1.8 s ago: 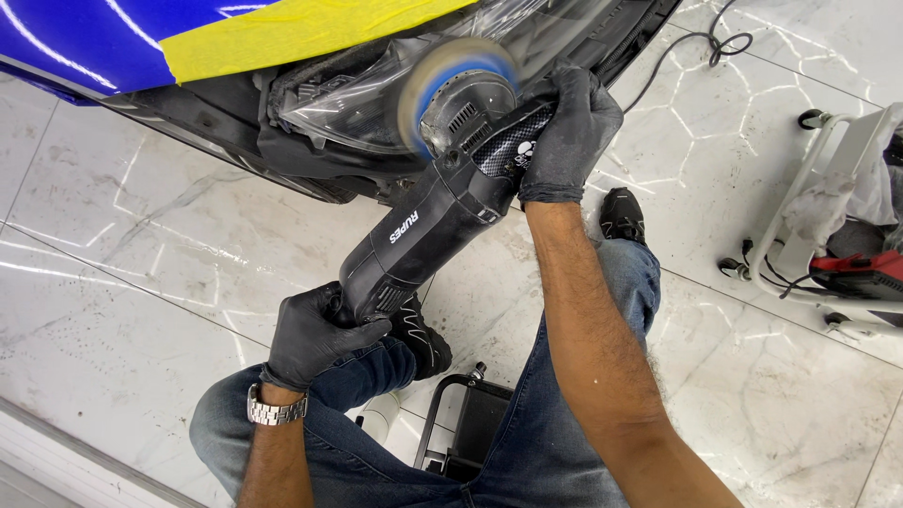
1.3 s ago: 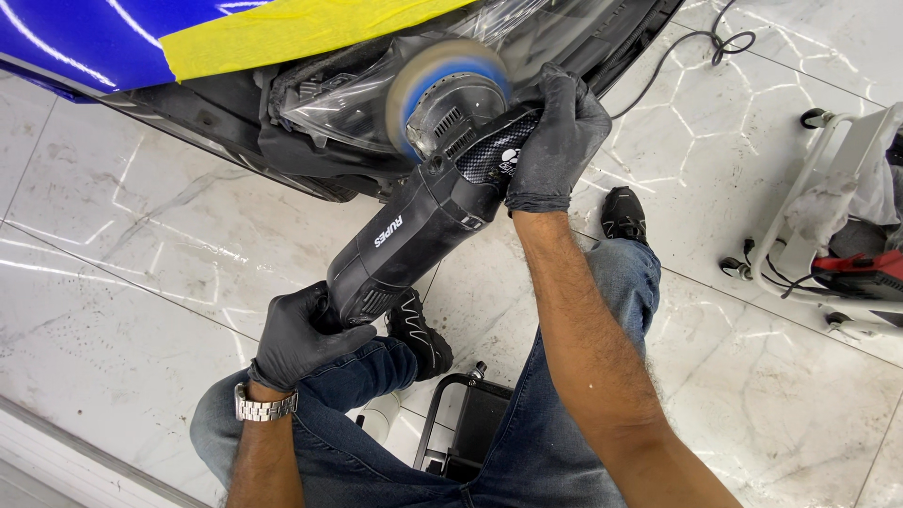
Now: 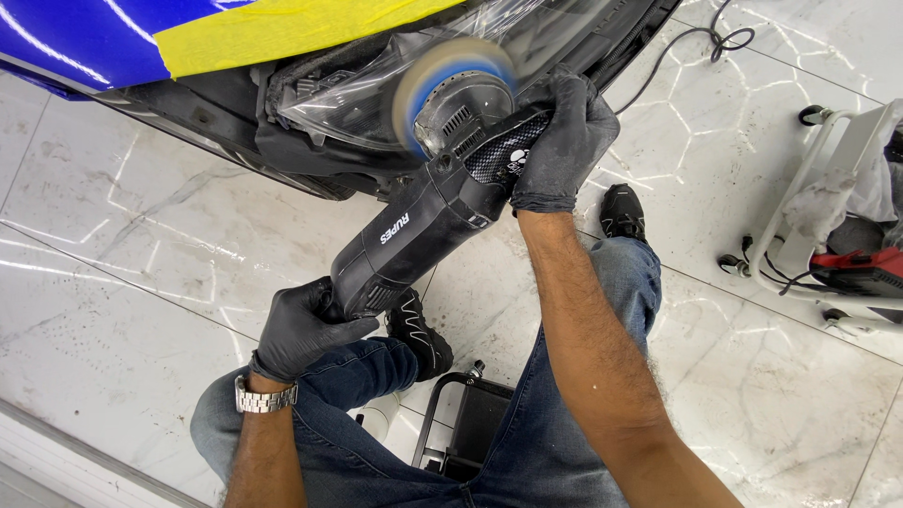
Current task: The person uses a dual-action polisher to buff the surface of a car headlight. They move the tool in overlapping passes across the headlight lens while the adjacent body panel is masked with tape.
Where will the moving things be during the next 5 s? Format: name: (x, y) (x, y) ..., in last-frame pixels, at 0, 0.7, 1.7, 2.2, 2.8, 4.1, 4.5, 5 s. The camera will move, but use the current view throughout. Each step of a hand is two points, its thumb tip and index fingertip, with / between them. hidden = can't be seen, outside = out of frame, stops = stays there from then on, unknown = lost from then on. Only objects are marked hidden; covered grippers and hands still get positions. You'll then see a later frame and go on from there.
black RUPES dual-action polisher: (436, 200) (406, 204) (469, 185) (480, 175) (489, 174) (524, 160) (532, 152) (536, 150)
left hand: (375, 322)/(333, 323) (345, 322)/(313, 317) (407, 301)/(355, 304) (425, 302)/(375, 307) (436, 301)/(388, 309) (470, 288)/(424, 296) (476, 286)/(431, 292) (481, 282)/(436, 289)
right hand: (557, 78)/(550, 111) (520, 84)/(513, 119) (601, 63)/(582, 70) (608, 49)/(585, 70) (614, 47)/(595, 56) (648, 26)/(622, 48) (657, 17)/(629, 43) (661, 14)/(632, 43)

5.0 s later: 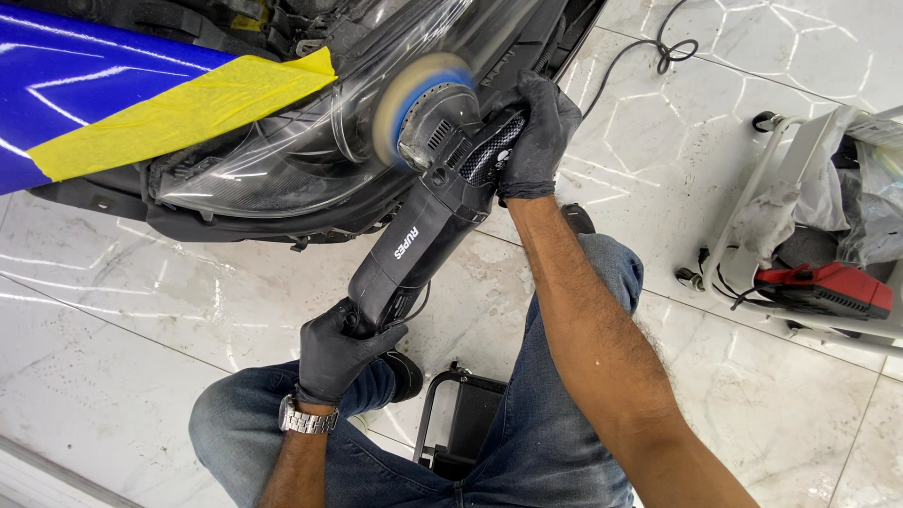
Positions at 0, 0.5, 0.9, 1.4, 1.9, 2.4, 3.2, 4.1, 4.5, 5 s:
black RUPES dual-action polisher: (432, 203) (435, 201) (440, 196) (446, 191) (452, 189) (456, 183) (460, 180) (468, 173) (470, 169) (471, 162)
left hand: (401, 326)/(356, 336) (403, 325)/(358, 336) (408, 323)/(364, 334) (415, 318)/(370, 331) (422, 315)/(375, 330) (427, 311)/(383, 326) (430, 308)/(385, 324) (436, 303)/(392, 317) (438, 299)/(394, 314) (437, 294)/(395, 309)
right hand: (526, 75)/(503, 102) (528, 73)/(506, 95) (532, 68)/(510, 93) (537, 61)/(520, 86) (542, 60)/(527, 79) (548, 50)/(529, 72) (551, 46)/(537, 70) (560, 41)/(540, 67) (563, 34)/(542, 62) (567, 31)/(546, 59)

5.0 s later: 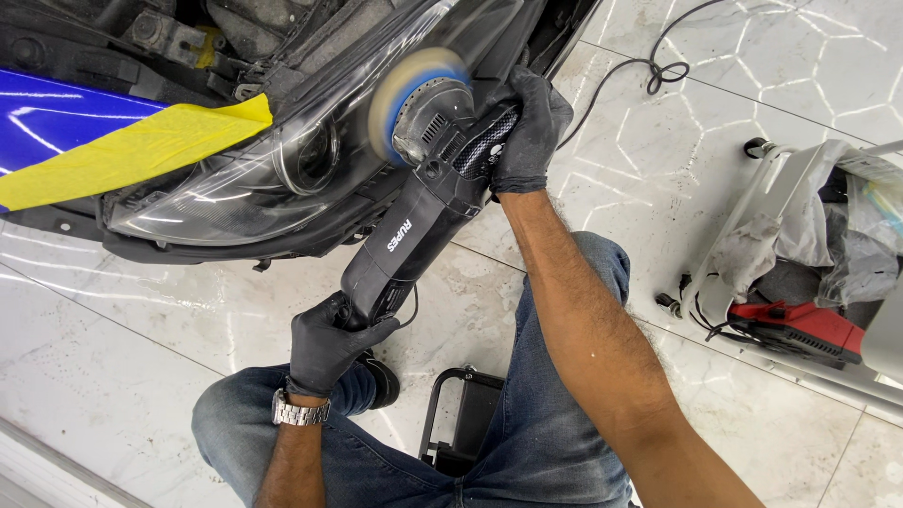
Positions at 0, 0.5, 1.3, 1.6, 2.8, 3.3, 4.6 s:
black RUPES dual-action polisher: (425, 195) (429, 194) (438, 186) (443, 181) (456, 169) (460, 164) (476, 145)
left hand: (394, 319)/(351, 332) (395, 317)/(348, 330) (403, 312)/(355, 324) (410, 308)/(361, 321) (423, 301)/(371, 315) (425, 298)/(377, 313) (434, 277)/(385, 295)
right hand: (517, 74)/(497, 99) (523, 73)/(500, 99) (535, 64)/(515, 89) (540, 62)/(520, 83) (553, 37)/(529, 65) (561, 31)/(538, 61) (583, 8)/(569, 22)

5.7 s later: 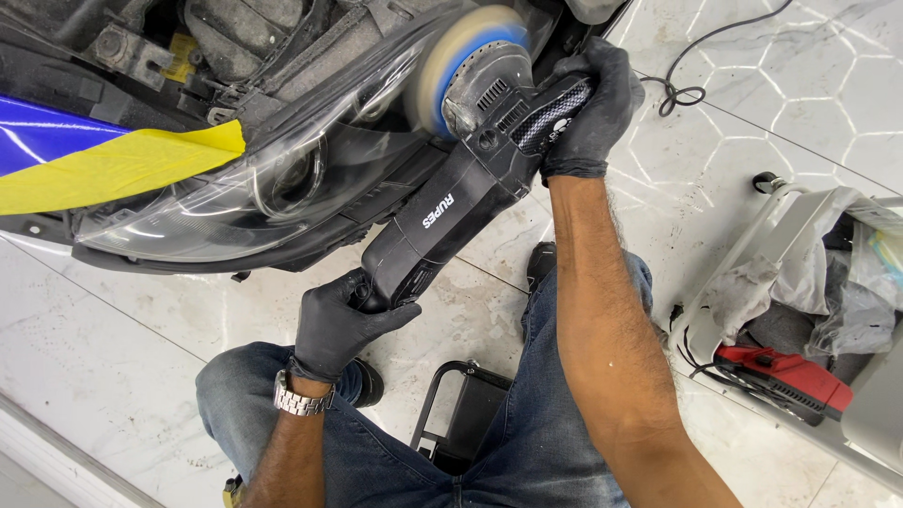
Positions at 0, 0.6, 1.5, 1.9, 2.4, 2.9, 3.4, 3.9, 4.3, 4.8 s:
black RUPES dual-action polisher: (471, 179) (464, 192) (433, 215) (430, 218) (417, 229) (415, 233) stops
left hand: (414, 306)/(368, 314) (407, 317)/(363, 322) (378, 334)/(332, 341) (370, 331)/(318, 336) (357, 339)/(311, 339) (351, 341)/(311, 335) (339, 346)/(308, 330) (340, 347)/(312, 328) stops
right hand: (598, 45)/(568, 68) (583, 65)/(552, 89) (551, 100)/(527, 120) (552, 108)/(522, 125) (535, 124)/(511, 144) (533, 132)/(509, 142) (544, 122)/(531, 150) (538, 131)/(524, 159) (547, 129)/(530, 154) (546, 127)/(530, 155)

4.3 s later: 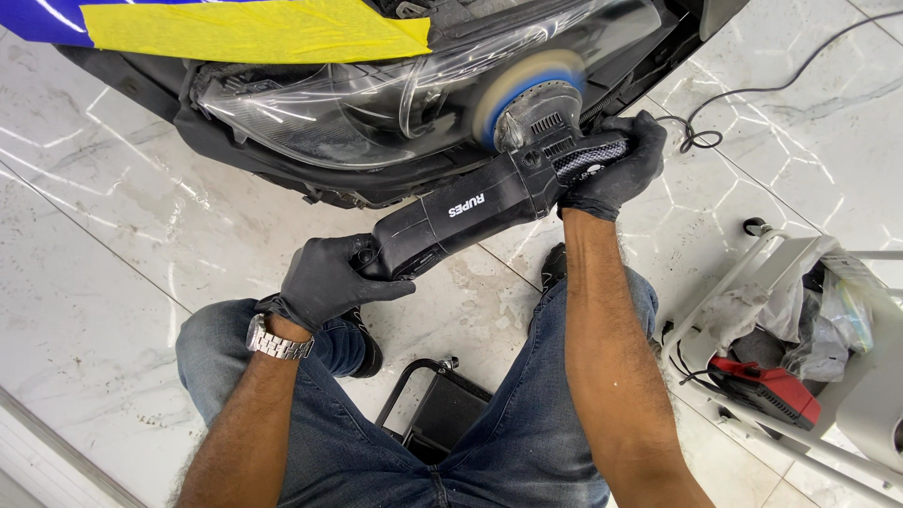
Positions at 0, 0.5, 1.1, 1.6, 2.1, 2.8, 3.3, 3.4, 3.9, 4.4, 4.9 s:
black RUPES dual-action polisher: (506, 190) (505, 191) (504, 189) (503, 191) (502, 193) (498, 194) (493, 196) (490, 198) (485, 201) (482, 201) (475, 204)
left hand: (406, 288)/(379, 262) (405, 288)/(380, 263) (404, 289)/(379, 264) (405, 289)/(377, 266) (404, 291)/(376, 267) (399, 292)/(372, 267) (393, 295)/(367, 268) (391, 296)/(365, 269) (387, 298)/(364, 266) (382, 297)/(357, 270) (378, 300)/(352, 274)
right hand: (653, 118)/(632, 138) (653, 115)/(631, 138) (650, 119)/(627, 139) (650, 119)/(623, 134) (646, 121)/(624, 138) (640, 124)/(622, 145) (635, 127)/(612, 146) (635, 128)/(611, 148) (628, 130)/(606, 151) (628, 132)/(607, 155) (619, 136)/(602, 162)

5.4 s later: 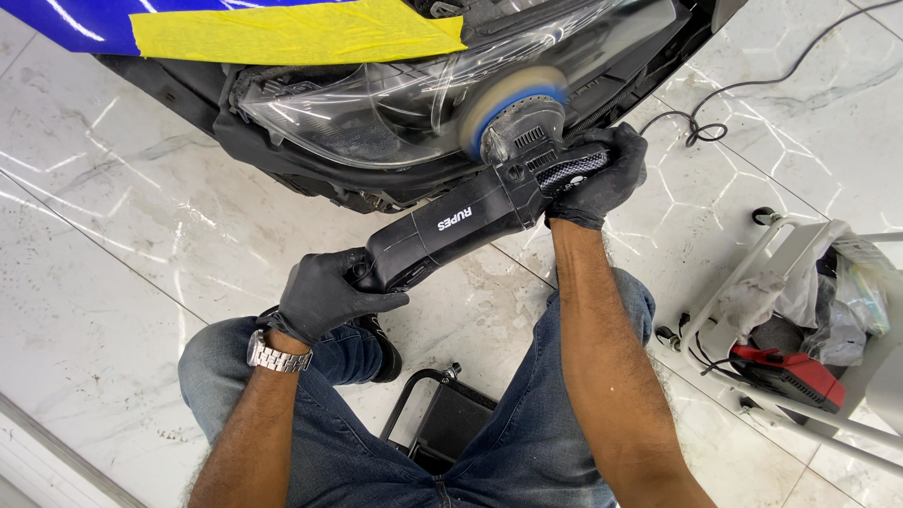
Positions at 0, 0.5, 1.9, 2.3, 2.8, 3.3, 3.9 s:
black RUPES dual-action polisher: (494, 202) (487, 205) (476, 209) stops
left hand: (401, 300)/(371, 278) (397, 301)/(364, 284) (383, 306)/(354, 287) (377, 307)/(351, 288) (374, 306)/(350, 285) (375, 308)/(356, 281) (380, 311)/(361, 244)
right hand: (633, 129)/(614, 151) (624, 131)/(605, 155) (607, 142)/(592, 161) (603, 143)/(589, 165) (601, 145)/(584, 160) stops

